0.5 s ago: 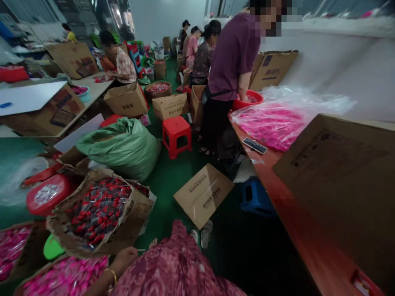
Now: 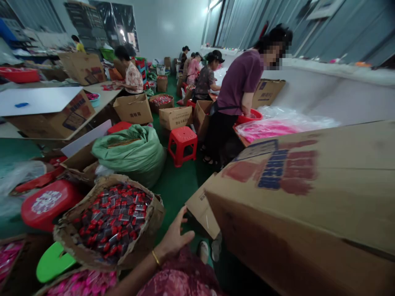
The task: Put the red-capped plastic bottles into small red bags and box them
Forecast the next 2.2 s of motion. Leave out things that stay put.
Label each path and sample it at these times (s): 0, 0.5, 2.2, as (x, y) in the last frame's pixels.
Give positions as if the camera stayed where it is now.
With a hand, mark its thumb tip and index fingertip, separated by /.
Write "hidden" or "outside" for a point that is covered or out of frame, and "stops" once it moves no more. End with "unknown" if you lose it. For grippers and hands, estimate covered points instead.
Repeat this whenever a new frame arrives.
empty cardboard box: (286, 196) (219, 204) (240, 172)
left hand: (193, 232)/(186, 209) (167, 222)/(167, 223) (235, 185)/(231, 183)

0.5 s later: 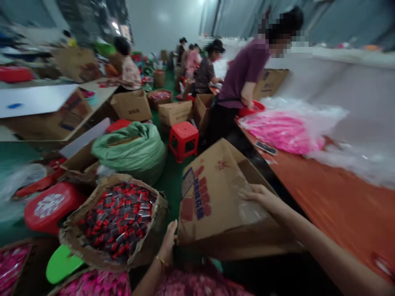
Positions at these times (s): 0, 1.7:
empty cardboard box: (228, 201) (245, 167)
left hand: (174, 221)/(174, 222) (241, 180)/(236, 178)
right hand: (242, 196)/(242, 196) (273, 201)/(271, 201)

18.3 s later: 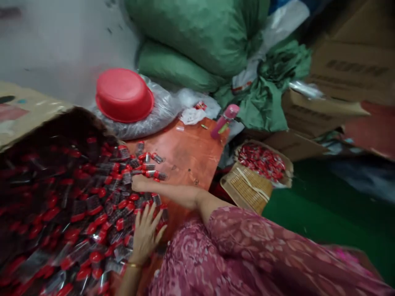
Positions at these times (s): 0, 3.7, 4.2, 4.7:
stack of small red bags: (201, 105) (199, 107) (207, 130) (219, 164)
right hand: (128, 186)/(128, 187) (202, 109)/(203, 106) unknown

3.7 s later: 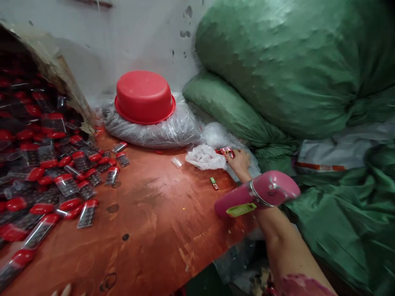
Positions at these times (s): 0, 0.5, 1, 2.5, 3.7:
stack of small red bags: (228, 153) (217, 188) (190, 271) hidden outside

